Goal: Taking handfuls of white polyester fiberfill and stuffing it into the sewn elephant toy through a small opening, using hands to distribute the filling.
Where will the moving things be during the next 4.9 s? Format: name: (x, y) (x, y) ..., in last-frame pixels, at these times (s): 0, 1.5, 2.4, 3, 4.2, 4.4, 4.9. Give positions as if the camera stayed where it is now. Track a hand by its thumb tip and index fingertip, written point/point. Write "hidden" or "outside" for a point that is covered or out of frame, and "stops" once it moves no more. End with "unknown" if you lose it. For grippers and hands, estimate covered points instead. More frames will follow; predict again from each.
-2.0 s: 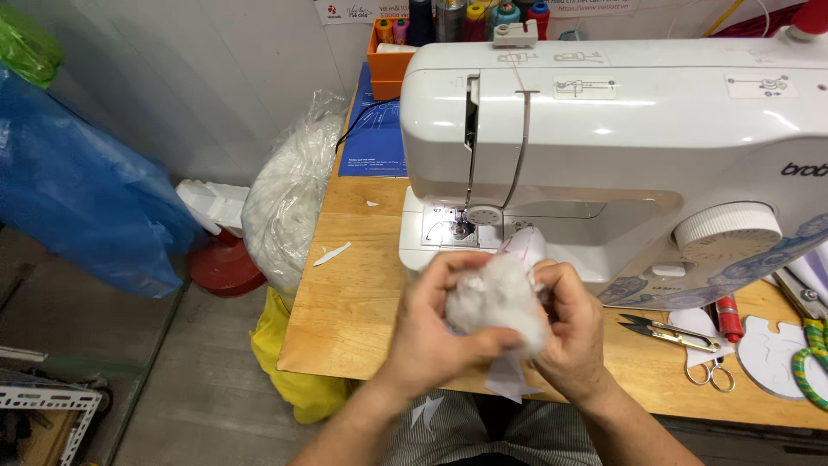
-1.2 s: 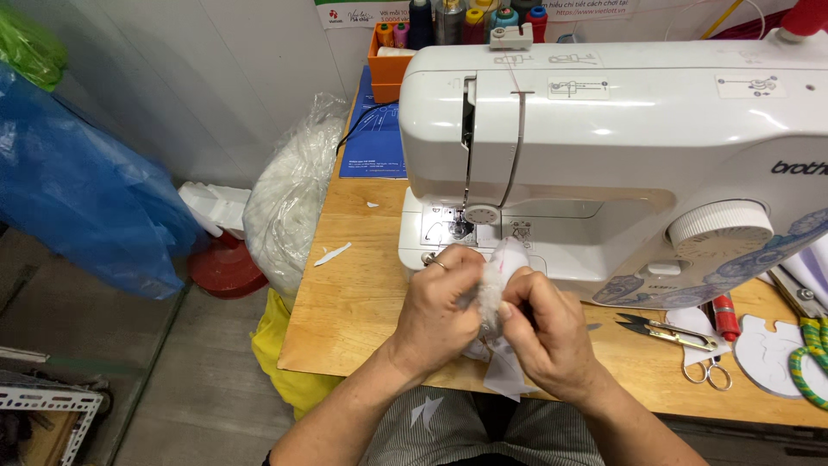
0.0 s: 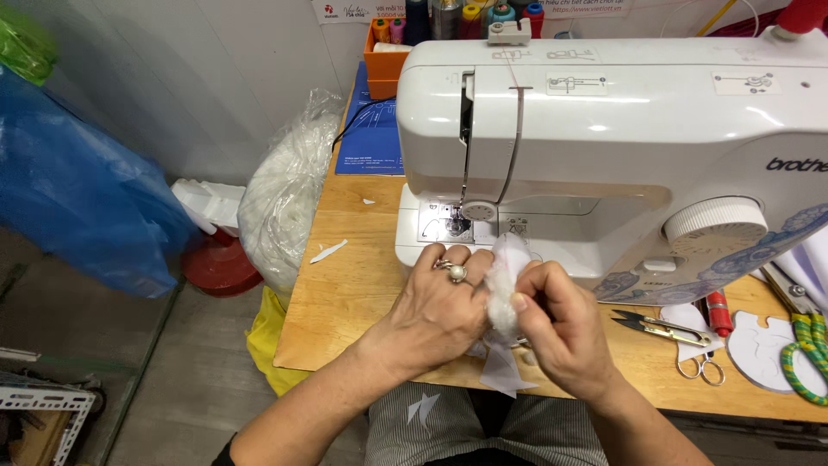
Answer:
white fabric elephant toy with pink outlines: (512, 274) (509, 271) (512, 263) (500, 281) (504, 289) (506, 305) (471, 285)
wad of white polyester fiberfill: (501, 306) (494, 308) (506, 310) (490, 329) (535, 325) (538, 326) (515, 276)
left hand: (487, 292)/(480, 293) (483, 297)/(497, 288) (496, 292)/(499, 268) (474, 285)/(479, 278) (504, 283)/(491, 242) (500, 281)/(511, 259) (463, 248)/(466, 241)
right hand: (518, 296)/(528, 308) (515, 301)/(521, 311) (539, 284)/(539, 289) (507, 310)/(513, 317) (545, 301)/(526, 245) (526, 289)/(530, 266) (544, 288)/(554, 283)

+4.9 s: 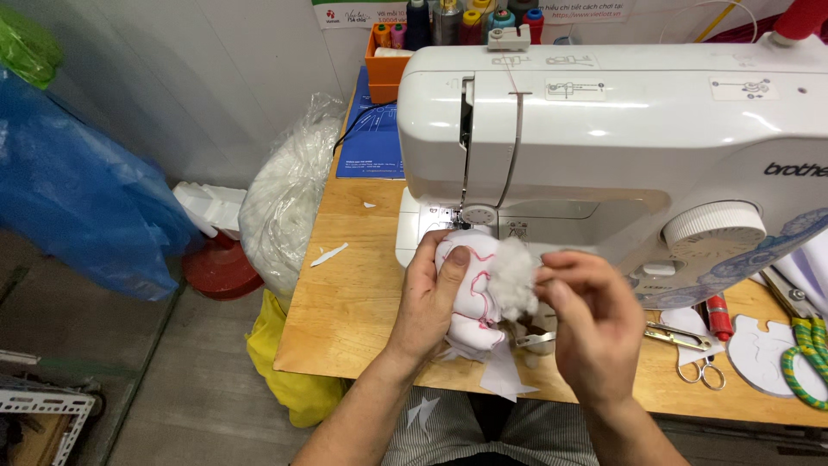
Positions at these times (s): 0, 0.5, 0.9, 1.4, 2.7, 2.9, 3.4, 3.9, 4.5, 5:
white fabric elephant toy with pink outlines: (471, 287) (491, 313) (494, 301) (499, 308) (499, 315) (508, 327) (507, 320) (508, 304) (498, 300) (511, 308)
wad of white polyester fiberfill: (515, 278) (522, 289) (524, 282) (526, 281) (535, 323) (537, 329) hidden hidden (543, 315) (551, 314)
left hand: (464, 251)/(466, 243) (498, 283)/(501, 272) (496, 278)/(495, 253) (496, 271)/(495, 257) (500, 274)/(498, 278) (512, 276)/(511, 284) (500, 277)/(502, 279) (507, 294)/(500, 257) (487, 273)/(492, 266) (506, 282)/(513, 274)
right hand: (545, 290)/(554, 286) (520, 301)/(509, 320) (523, 303)/(506, 307) (528, 301)/(519, 312) (503, 360)/(514, 350) (500, 362)/(515, 353) (498, 349)/(513, 360) (521, 315)/(527, 323) (528, 302)/(529, 274) (527, 292)/(533, 275)

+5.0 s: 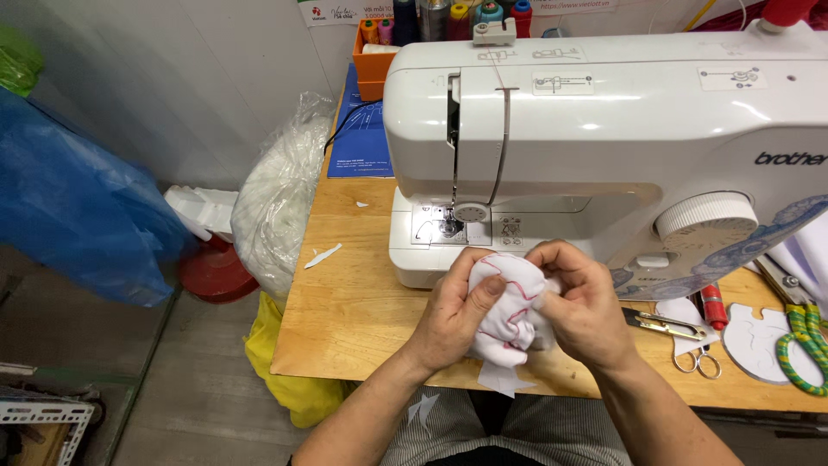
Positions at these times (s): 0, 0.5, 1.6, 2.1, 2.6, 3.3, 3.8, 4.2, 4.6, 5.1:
white fabric elephant toy with pink outlines: (506, 307) (481, 294) (492, 299) (511, 315) (493, 293) (505, 299) (492, 295) (509, 308) (495, 304) (496, 292)
wad of white polyester fiberfill: (546, 311) (523, 301) (530, 283) (540, 292) (534, 283) hidden hidden hidden hidden hidden
left hand: (499, 281)/(506, 272) (472, 257)/(481, 250) (499, 282)/(488, 255) (520, 292)/(513, 266) (482, 250)/(484, 245) (502, 272)/(494, 250) (482, 260)/(484, 245) (508, 283)/(508, 261) (489, 269)/(496, 256) (483, 254)/(493, 247)
right hand: (521, 290)/(527, 272) (535, 320)/(523, 262) (499, 282)/(526, 272) (503, 287)/(528, 284) (540, 284)/(549, 263) (526, 273)/(542, 260) (536, 274)/(532, 257) (516, 276)/(530, 270) (519, 280)/(541, 263) (543, 270)/(554, 256)

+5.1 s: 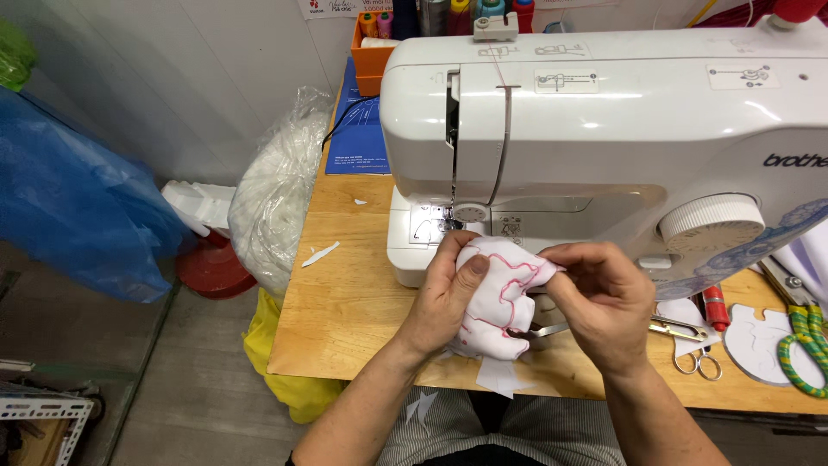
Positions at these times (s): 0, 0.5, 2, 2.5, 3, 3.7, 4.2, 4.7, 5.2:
white fabric elephant toy with pink outlines: (497, 295) (496, 287) (503, 291) (496, 276) (497, 280) (498, 264) (488, 261) (500, 261) (471, 256)
left hand: (484, 257)/(494, 249) (468, 257)/(472, 241) (516, 291)/(504, 254) (518, 310)/(490, 242) (489, 256)/(502, 242) (469, 266)/(455, 227) (470, 258)/(467, 225) (470, 292)/(458, 239) (452, 263)/(442, 243)
right hand: (545, 272)/(555, 258) (544, 280)/(541, 270) (501, 316)/(507, 294) (519, 288)/(512, 267) (529, 277)/(523, 270) (534, 280)/(534, 279) (521, 283)/(522, 275) (537, 284)/(538, 277) (531, 298)/(538, 297)

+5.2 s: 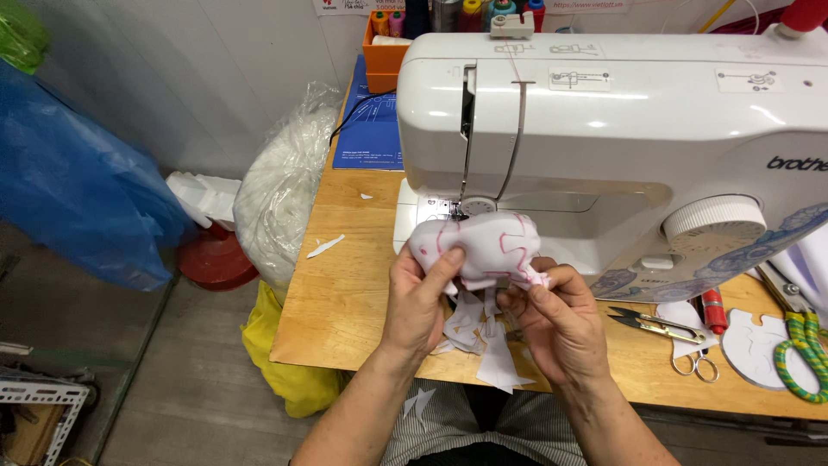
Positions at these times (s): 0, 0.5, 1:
white fabric elephant toy with pink outlines: (479, 247) (493, 251) (510, 259)
left hand: (461, 254)/(451, 234) (486, 268)/(464, 233) (495, 293)/(476, 239)
right hand: (537, 291)/(543, 290) (535, 274)/(544, 267) (529, 255)/(538, 241)

